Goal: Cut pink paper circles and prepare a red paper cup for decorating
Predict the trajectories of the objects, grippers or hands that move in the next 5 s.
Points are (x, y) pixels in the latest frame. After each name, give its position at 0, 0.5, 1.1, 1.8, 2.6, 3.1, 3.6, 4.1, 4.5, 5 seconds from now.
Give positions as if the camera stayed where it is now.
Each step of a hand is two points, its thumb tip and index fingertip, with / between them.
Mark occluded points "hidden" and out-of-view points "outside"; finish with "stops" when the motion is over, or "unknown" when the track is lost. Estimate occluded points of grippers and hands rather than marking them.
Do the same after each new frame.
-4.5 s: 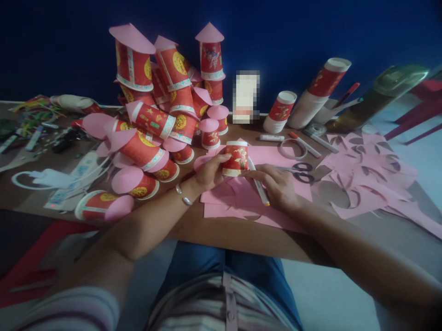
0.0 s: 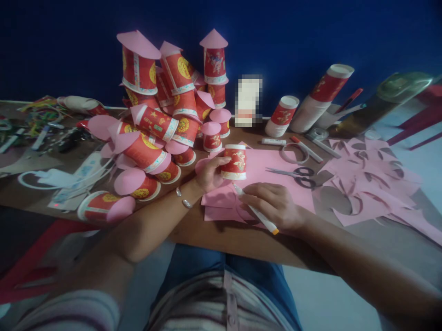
right hand: (245, 206)/(240, 200) (245, 203)/(241, 198) (246, 200)/(241, 195) (245, 201)/(240, 196) (244, 202)/(242, 196) (244, 204)/(242, 198) (245, 204)/(241, 198) (249, 202)/(243, 199) stops

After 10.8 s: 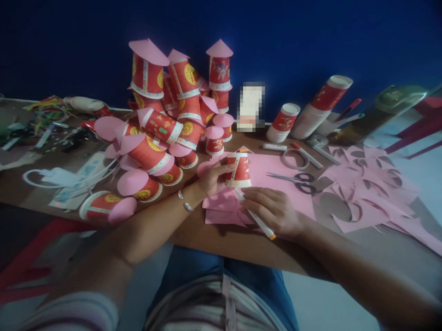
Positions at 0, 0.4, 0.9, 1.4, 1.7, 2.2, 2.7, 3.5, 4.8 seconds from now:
red paper cup: (238, 170) (235, 167) (236, 170) (243, 178) stops
white marker with orange end: (254, 215) (253, 215) (268, 177) (268, 170) (269, 164) (255, 143) (266, 141) (263, 148) (264, 147)
orange marker cap: (244, 149) (244, 149) (244, 149) (244, 149) (244, 149) (243, 145) (243, 141) (243, 136) (241, 143)
left hand: (238, 165)/(245, 159) (235, 163)/(240, 151) (244, 180)/(242, 155) (241, 169)/(245, 160) (233, 162)/(231, 155) (232, 166)/(233, 162) (249, 148)/(243, 142) (244, 138)/(242, 142) (243, 145)/(247, 144)
right hand: (247, 210)/(242, 206) (246, 214)/(239, 209) (261, 178)/(258, 168) (259, 177)/(258, 159) (258, 177)/(258, 156) (247, 147)/(243, 145) (255, 145)/(253, 144) (261, 149)/(257, 148) (263, 148)/(257, 145)

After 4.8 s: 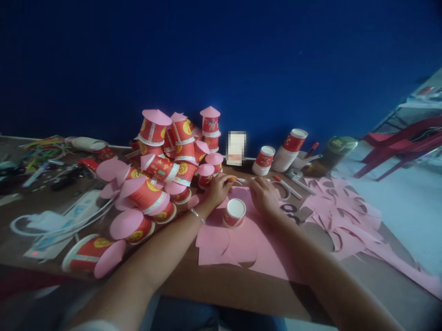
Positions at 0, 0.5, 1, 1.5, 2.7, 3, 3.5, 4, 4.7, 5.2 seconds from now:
orange marker cap: (231, 179) (236, 183) (238, 185) (240, 187) (243, 185) stops
left hand: (233, 181)/(236, 179) (234, 185)/(241, 184) (238, 188)/(243, 185) (239, 191)/(244, 192) (237, 179)/(239, 180) (239, 180)/(239, 185) (238, 182)/(239, 185) stops
right hand: (250, 184)/(245, 180) (249, 186)/(244, 182) (246, 184)/(243, 184) (246, 185)/(244, 185) (275, 176)/(276, 180) (278, 182)/(285, 188) (265, 180)/(264, 180) (299, 187)/(301, 189) (275, 187)/(273, 187) (267, 181)/(264, 179)

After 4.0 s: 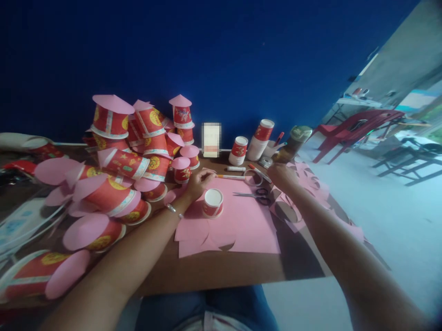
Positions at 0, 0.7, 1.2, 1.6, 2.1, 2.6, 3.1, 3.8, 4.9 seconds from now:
white glue stick: (235, 169) (235, 169) (236, 169) (223, 173) (225, 179) (228, 178) (224, 179) (224, 179) (230, 174)
left hand: (215, 175)/(216, 177) (214, 175)/(216, 176) (216, 176)/(215, 176) (218, 177)/(218, 167) (219, 175)/(215, 176) (224, 187)/(219, 188) (224, 181)/(224, 178) (224, 181)/(224, 177) (223, 177)/(221, 161)
right hand: (269, 173)/(271, 175) (249, 175)/(248, 175) (242, 170)/(240, 169) (230, 176)/(227, 175) (228, 182)/(225, 178) (232, 180)/(232, 178) (232, 178)/(232, 184) (232, 178)/(232, 185) (240, 172)/(238, 186)

